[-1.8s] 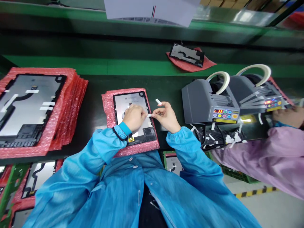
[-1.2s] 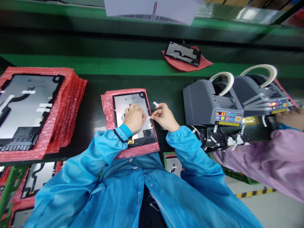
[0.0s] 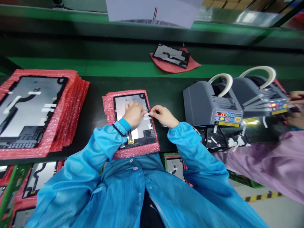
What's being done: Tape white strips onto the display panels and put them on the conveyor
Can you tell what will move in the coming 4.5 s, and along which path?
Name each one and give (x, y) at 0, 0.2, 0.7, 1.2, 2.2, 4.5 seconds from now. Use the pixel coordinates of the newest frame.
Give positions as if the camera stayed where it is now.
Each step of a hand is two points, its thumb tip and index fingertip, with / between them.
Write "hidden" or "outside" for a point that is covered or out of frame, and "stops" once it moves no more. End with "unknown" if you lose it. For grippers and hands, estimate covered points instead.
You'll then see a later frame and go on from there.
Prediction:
black and silver display panel: (135, 120) (135, 120) (135, 120) (135, 120) (133, 120) (122, 125)
pink bubble wrap sheet: (133, 124) (133, 124) (133, 124) (133, 124) (131, 125) (118, 130)
black and silver display panel: (171, 56) (171, 56) (171, 56) (171, 56) (171, 56) (106, 52)
pink bubble wrap sheet: (175, 63) (175, 63) (175, 63) (175, 63) (175, 63) (106, 63)
left hand: (144, 111)/(143, 115) (145, 111)/(142, 115) (145, 113)/(142, 115) (143, 114)/(142, 111) (111, 121)/(110, 124) (62, 175)/(70, 173)
right hand: (149, 114)/(151, 115) (150, 114)/(151, 115) (149, 115)/(151, 117) (145, 116)/(154, 117) (144, 111)/(146, 115) (103, 42)/(107, 45)

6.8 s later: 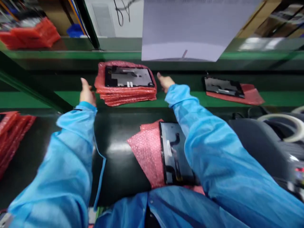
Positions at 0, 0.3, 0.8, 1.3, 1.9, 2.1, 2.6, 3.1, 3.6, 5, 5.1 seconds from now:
black and silver display panel: (177, 153) (177, 153) (229, 154) (172, 155) (178, 159) (174, 159) (177, 160) stops
pink bubble wrap sheet: (154, 158) (154, 158) (166, 152) (166, 156) (172, 162) (170, 164) (177, 168) stops
white tape strip: hidden hidden hidden hidden outside outside outside (178, 147) (169, 144) hidden hidden
left hand: (83, 80)/(96, 85) (133, 153)/(129, 157) (151, 149)/(147, 154) (149, 146)/(146, 151) (152, 155)/(146, 140) (152, 154)/(146, 140) (149, 151)/(144, 138) (167, 159)/(170, 146) (167, 163)/(170, 147) (179, 155)/(177, 144) (181, 156)/(179, 144)

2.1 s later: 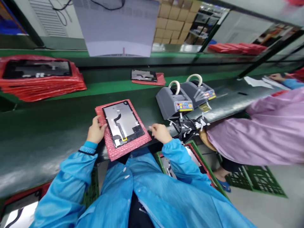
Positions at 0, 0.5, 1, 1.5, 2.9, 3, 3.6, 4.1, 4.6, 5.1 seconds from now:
white tape strip: (181, 116) (182, 115) (121, 112) (119, 114) hidden hidden hidden hidden hidden hidden
white tape strip: hidden hidden hidden hidden (188, 118) (189, 118) (196, 114) (169, 108) (168, 108) (162, 108)
white tape strip: hidden hidden hidden hidden hidden hidden (184, 115) (156, 119) (155, 119) (151, 120)
left hand: (107, 124)/(102, 116) (105, 123)/(100, 116) (120, 125)/(122, 117) (120, 128)/(122, 118) (123, 117)/(123, 112) (124, 117)/(124, 112) (128, 118)/(129, 114) (156, 120)/(154, 118) (153, 118)/(150, 121) (151, 119)/(148, 122)
right hand: (152, 125)/(155, 130) (184, 115)/(184, 120) (125, 110)/(126, 113) (121, 112)/(123, 115) (189, 119)/(187, 122) (190, 120)/(188, 123) (186, 116)/(194, 119) (160, 118)/(170, 114) (159, 118)/(169, 114) (152, 119)/(164, 114)

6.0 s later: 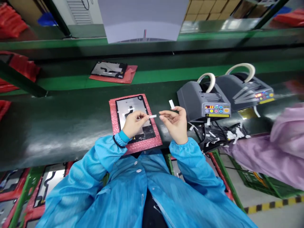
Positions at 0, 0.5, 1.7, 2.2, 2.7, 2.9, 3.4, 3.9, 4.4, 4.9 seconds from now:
black and silver display panel: (109, 70) (109, 70) (119, 89) (138, 110) (131, 123) stops
pink bubble wrap sheet: (115, 75) (108, 74) (124, 110) (134, 131) (131, 128) stops
white tape strip: (171, 104) (127, 58) (143, 70) (174, 98) (160, 117) (169, 122) (194, 141) (208, 144) (217, 146) (220, 150)
white tape strip: (152, 117) (103, 100) (102, 101) (121, 121) (118, 120) (120, 124) (176, 155) (200, 163) (208, 156) (211, 152)
left hand: (149, 117)/(147, 120) (102, 101)/(102, 104) (99, 103)/(101, 105) (117, 122)/(117, 124) (115, 122)/(115, 124) (121, 127)/(120, 129) (172, 152)/(169, 152) (194, 158)/(193, 161) (203, 154)/(203, 156) (205, 149)/(205, 151)
right hand: (159, 117)/(172, 111) (122, 76)/(126, 63) (132, 86)/(142, 75) (160, 115)/(170, 100) (150, 133)/(159, 121) (162, 133)/(168, 126) (182, 157)/(192, 146) (209, 145)/(208, 149) (214, 145)/(217, 148) (224, 152)/(221, 155)

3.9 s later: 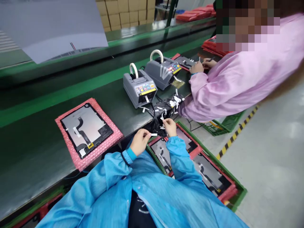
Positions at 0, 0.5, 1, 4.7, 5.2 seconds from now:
white tape strip: (162, 118) (171, 117) (168, 118) hidden hidden
white tape strip: (154, 135) (160, 127) (162, 123) hidden hidden
left hand: (149, 133)/(149, 136) (157, 127)/(157, 129) (158, 122)/(158, 124) (112, 119)/(124, 118) (96, 129)/(109, 117)
right hand: (163, 119)/(165, 122) (169, 118)/(172, 118) (169, 119)/(171, 122) (166, 118)/(173, 116) (148, 99)/(149, 105)

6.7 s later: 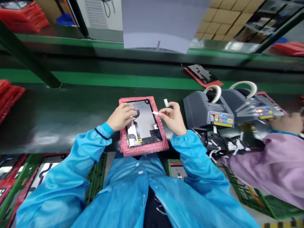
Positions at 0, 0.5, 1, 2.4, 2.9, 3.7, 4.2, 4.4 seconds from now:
white tape strip: (166, 103) (137, 99) (136, 100) (241, 135) (190, 113) (163, 104) (160, 107) (160, 107)
white tape strip: (156, 113) (137, 112) (137, 113) hidden hidden hidden hidden hidden
white tape strip: hidden hidden hidden (215, 130) (171, 123) (155, 117) stops
left hand: (135, 118)/(137, 116) (135, 128)/(139, 117) (135, 128)/(139, 117) (145, 116)/(148, 110) (175, 121)/(169, 123) (152, 117)/(152, 118) (151, 118)/(153, 118) (150, 119)/(153, 119)
right hand: (157, 114)/(167, 107) (139, 111)/(141, 103) (139, 111)/(138, 103) (218, 130)/(232, 139) (174, 123)/(183, 119) (157, 116)/(164, 109) (156, 119)/(161, 112) (157, 119)/(160, 112)

